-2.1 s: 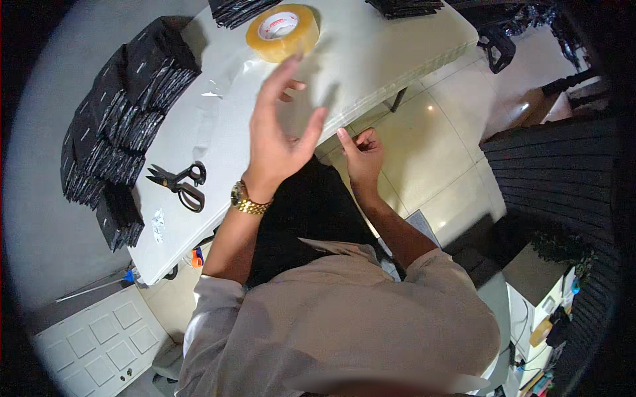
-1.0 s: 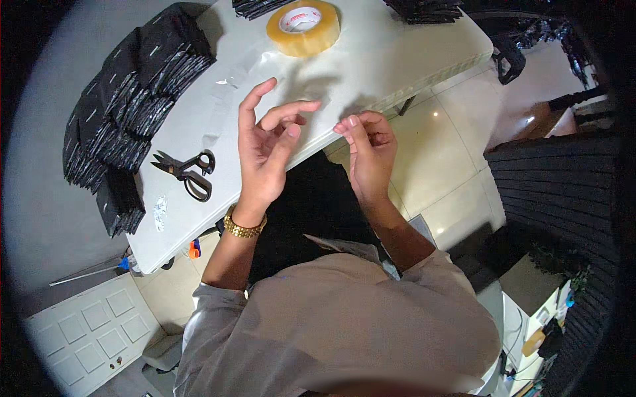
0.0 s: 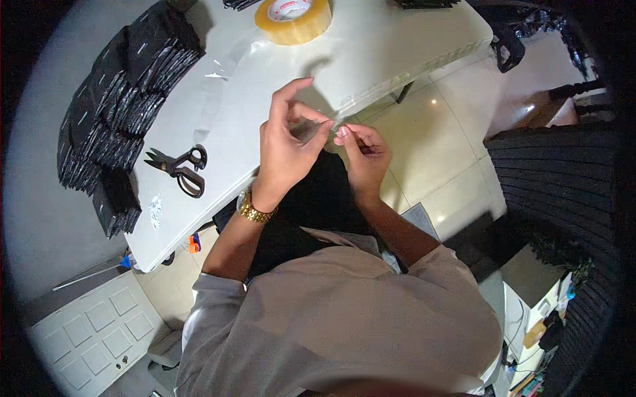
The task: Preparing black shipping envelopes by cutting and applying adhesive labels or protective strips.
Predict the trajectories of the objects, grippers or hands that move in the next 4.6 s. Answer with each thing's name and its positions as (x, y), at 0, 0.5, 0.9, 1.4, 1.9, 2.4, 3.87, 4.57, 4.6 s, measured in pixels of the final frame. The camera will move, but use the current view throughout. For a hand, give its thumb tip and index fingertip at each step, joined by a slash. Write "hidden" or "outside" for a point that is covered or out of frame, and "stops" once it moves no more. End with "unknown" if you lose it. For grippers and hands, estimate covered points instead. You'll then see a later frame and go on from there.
small piece of clear tape: hidden hidden hidden (301, 96) (308, 106) (322, 132) hidden hidden hidden
left hand: (329, 123)/(306, 80) (327, 118)/(312, 79) (327, 116)/(313, 78) (282, 115)/(291, 90) (290, 131)/(309, 111) (295, 131)/(293, 111) (294, 123)/(290, 100) (175, 146)/(177, 138) (176, 146)/(178, 137)
right hand: (343, 131)/(344, 126) (337, 124)/(341, 124) (340, 125)/(355, 137) (348, 134)/(362, 134) (320, 118)/(321, 109) (319, 142)/(322, 135) (332, 141)/(352, 154) (211, 99)/(201, 88) (217, 95)/(207, 85)

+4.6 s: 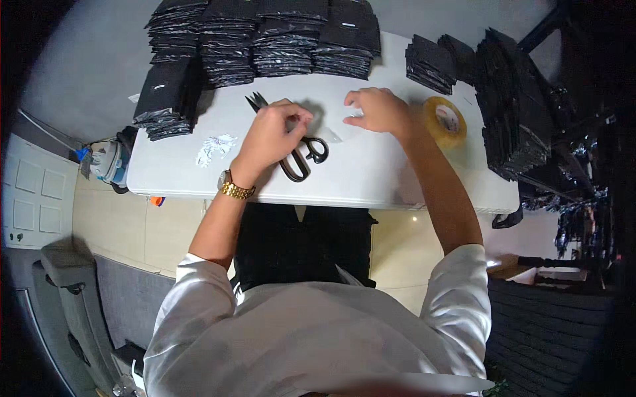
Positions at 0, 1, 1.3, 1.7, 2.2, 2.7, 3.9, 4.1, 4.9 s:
left hand: (305, 121)/(309, 116) (312, 107)/(312, 100) (338, 99)/(332, 80) (379, 125)/(359, 84) (337, 95)/(339, 94) (325, 91)/(326, 89) (291, 57)/(290, 62) (311, 79)/(320, 76) (314, 81)/(314, 73)
right hand: (351, 116)/(350, 101) (377, 93)/(376, 85) (383, 95)/(386, 85) (376, 93)/(389, 84) (371, 93)/(382, 84) (367, 103)/(372, 97) (331, 86)/(334, 80) (340, 81)/(343, 77) (351, 71)/(352, 65)

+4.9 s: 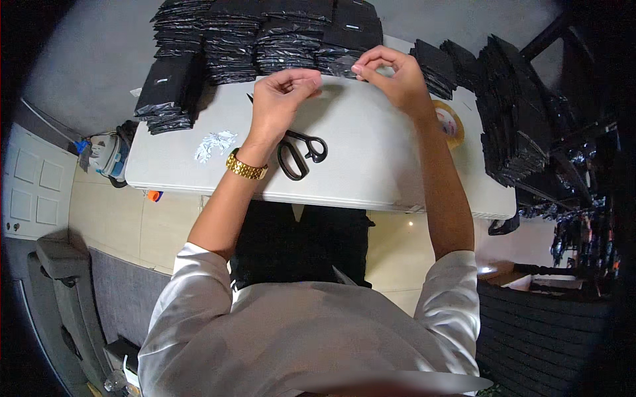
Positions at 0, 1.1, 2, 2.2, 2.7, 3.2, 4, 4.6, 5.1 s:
roll of clear yellowish packing tape: (446, 125) (446, 125) (446, 125) (446, 125) (453, 131) (454, 131) (458, 125) (460, 130) (460, 130)
left hand: (317, 81)/(318, 73) (325, 79)/(327, 73) (325, 71)/(325, 67) (315, 70)/(314, 63) (301, 80)/(302, 75) (294, 69)/(295, 64) (286, 90)/(285, 86) (262, 83)/(264, 80) (266, 88)/(266, 80)
right hand: (355, 72)/(356, 67) (347, 72)/(348, 65) (351, 73)/(351, 59) (410, 102)/(412, 75) (432, 137)/(439, 120) (439, 140)/(443, 123) (448, 129)/(450, 115) (417, 132)/(426, 125) (296, 151)/(308, 133)

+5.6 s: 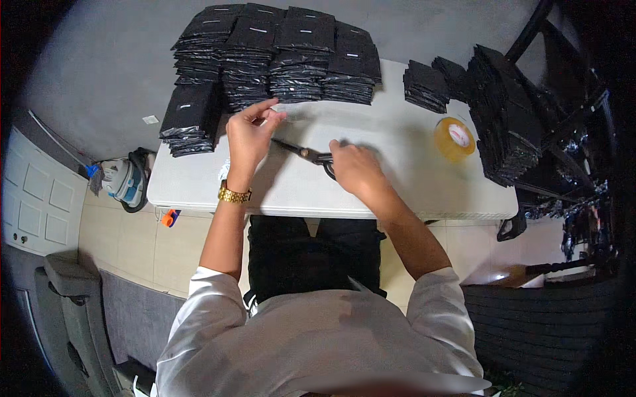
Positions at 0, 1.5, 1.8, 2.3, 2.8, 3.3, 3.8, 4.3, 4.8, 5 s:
large black scissors: (313, 156) (301, 188) (301, 186) (299, 183) (301, 175) (296, 181) (329, 140) stops
small piece of clear tape: hidden hidden hidden hidden (271, 121) (276, 101) (254, 109) (298, 112) (356, 140) (361, 147)
left hand: (279, 112)/(275, 105) (284, 128)/(285, 127) (284, 132)/(286, 131) (279, 133)/(283, 133) (265, 123)/(271, 119) (269, 113)/(273, 101) (254, 120)/(254, 109) (297, 131)/(297, 115) (354, 163)/(357, 138) (356, 171)/(361, 146)
right hand: (337, 162)/(339, 155) (297, 210)/(292, 211) (297, 207)/(292, 207) (294, 203)/(289, 207) (295, 198)/(292, 203) (289, 206)/(287, 209) (332, 156)/(346, 152) (335, 148)/(339, 136) (413, 200)/(400, 192) (397, 208)/(393, 201)

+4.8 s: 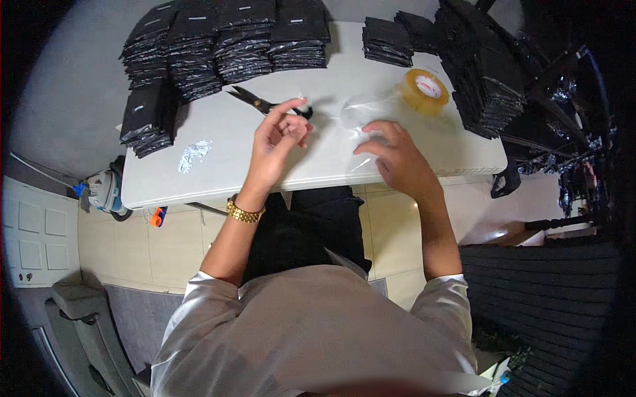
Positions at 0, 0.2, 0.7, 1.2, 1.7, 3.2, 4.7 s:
large black scissors: (266, 107) (266, 107) (266, 107) (266, 107) (266, 107) (277, 116) (265, 155)
small piece of clear tape: (303, 103) (311, 110) (286, 99) (272, 86) (261, 85) (235, 53) (231, 69)
left hand: (304, 127)/(305, 101) (309, 136)/(311, 109) (305, 140)/(289, 101) (283, 120)/(272, 88) (271, 121)/(261, 86) (243, 79)/(234, 55) (240, 88)/(232, 70)
right hand: (382, 160)/(364, 152) (365, 170)/(357, 163) (318, 134)/(331, 126) (304, 134)/(315, 124) (291, 123)/(304, 115) (308, 129)/(311, 126) (268, 184)/(268, 180)

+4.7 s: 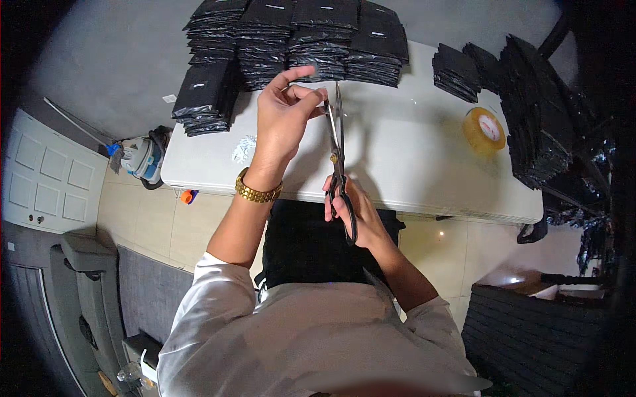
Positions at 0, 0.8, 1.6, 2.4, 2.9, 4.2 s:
large black scissors: (337, 169) (331, 162) (333, 157) (333, 156) (334, 159) (329, 163)
small piece of clear tape: (313, 70) (312, 75) (314, 77) (319, 69) (330, 73) (315, 83)
left hand: (321, 93)/(313, 71) (319, 97)/(312, 77) (323, 98)/(314, 79) (308, 87)/(289, 56) (302, 79)/(297, 61) (315, 105)/(287, 58)
right hand: (330, 196)/(328, 191) (323, 186)/(320, 188) (322, 182)/(320, 186) (323, 182)/(320, 186) (326, 182)/(314, 185) (314, 191)/(314, 190)

